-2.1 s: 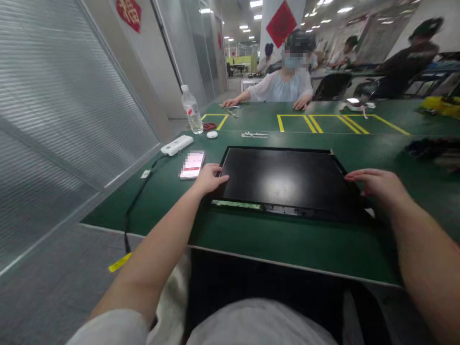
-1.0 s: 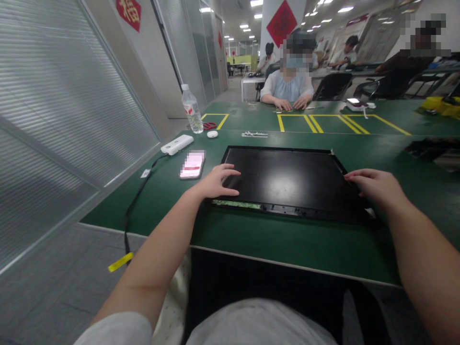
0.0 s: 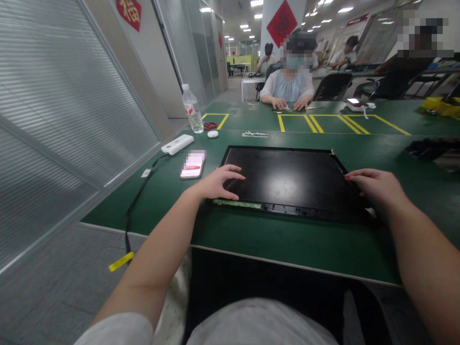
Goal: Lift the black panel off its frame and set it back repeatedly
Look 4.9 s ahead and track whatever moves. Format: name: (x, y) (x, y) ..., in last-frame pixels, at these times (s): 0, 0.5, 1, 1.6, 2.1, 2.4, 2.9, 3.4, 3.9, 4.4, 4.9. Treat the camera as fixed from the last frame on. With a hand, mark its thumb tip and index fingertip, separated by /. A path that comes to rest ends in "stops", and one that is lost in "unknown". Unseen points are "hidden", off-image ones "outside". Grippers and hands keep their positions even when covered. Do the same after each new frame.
black flat panel: (284, 177) (284, 177) (284, 177) (285, 177) (285, 173) (286, 172) (284, 172) (284, 171) (284, 170) (285, 166) (294, 155)
left hand: (237, 199)/(245, 181) (238, 190)/(240, 182) (221, 163)/(225, 168) (222, 175)/(224, 174) (222, 166)/(225, 161) (223, 162)/(221, 156) (227, 168)/(218, 155) (229, 164)/(228, 159) (226, 160)/(228, 156) (230, 164)/(228, 155) (222, 157)/(223, 148)
right hand: (348, 178)/(346, 178) (348, 179)/(346, 178) (358, 178)/(353, 177) (350, 181)/(346, 180) (352, 181)/(349, 181) (352, 180)/(350, 180) (352, 180)/(347, 181) (350, 181)/(346, 182) (347, 181)/(344, 181) (345, 178)/(344, 175) (362, 167)/(355, 166)

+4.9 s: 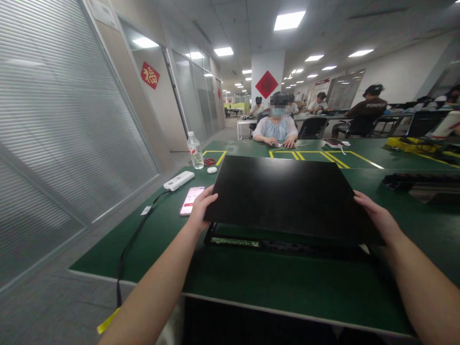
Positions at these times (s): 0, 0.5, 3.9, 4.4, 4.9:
black flat panel: (285, 193) (323, 193) hidden (350, 184) (296, 196)
left hand: (222, 196)/(223, 186) (229, 203)/(228, 198) (217, 210)/(225, 203) (222, 201)/(223, 192) (210, 191)/(219, 188)
right hand: (348, 201)/(342, 199) (376, 203)/(384, 200) unknown

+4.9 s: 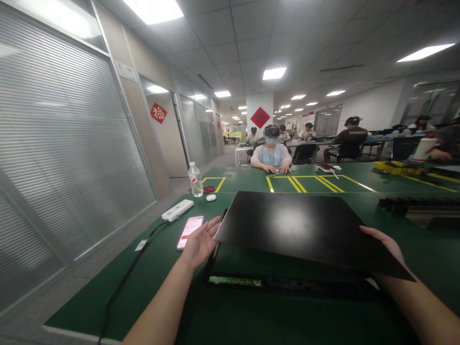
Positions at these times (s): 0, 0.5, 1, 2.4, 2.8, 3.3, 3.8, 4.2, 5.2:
black flat panel: (296, 224) (286, 229) (267, 225) (276, 235) (277, 236) (278, 237) (279, 239) stops
left hand: (210, 222)/(219, 218) (215, 230)/(219, 218) (209, 229)/(212, 213) (224, 233)/(220, 226) (224, 232)/(218, 225) (227, 236)/(220, 228) (229, 240)/(220, 235) (230, 240)/(222, 236) (227, 243)/(223, 242)
right hand: (356, 233)/(357, 225) (337, 235)/(329, 231) (341, 231)/(337, 222) (339, 229)/(341, 229) (339, 229)/(340, 230) unknown

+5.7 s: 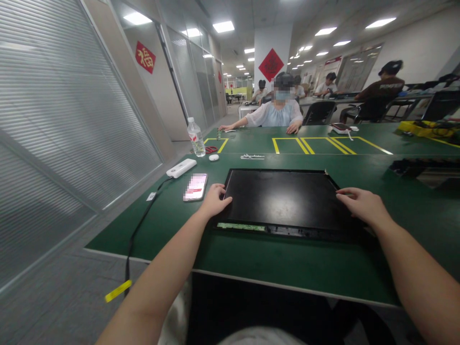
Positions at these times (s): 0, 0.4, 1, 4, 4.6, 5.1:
left hand: (230, 199)/(226, 197) (230, 200)/(226, 197) (231, 201)/(230, 193) (229, 190)/(227, 185) (224, 195)/(226, 184) (224, 194)/(225, 189)

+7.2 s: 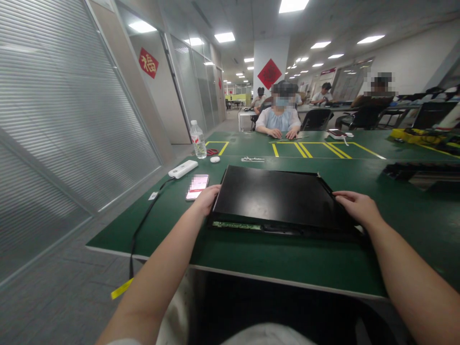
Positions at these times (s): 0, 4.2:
black flat panel: (277, 195) (370, 184)
left hand: (226, 183)/(227, 186) (227, 199)/(229, 195)
right hand: (336, 198)/(333, 196) (398, 193)/(390, 196)

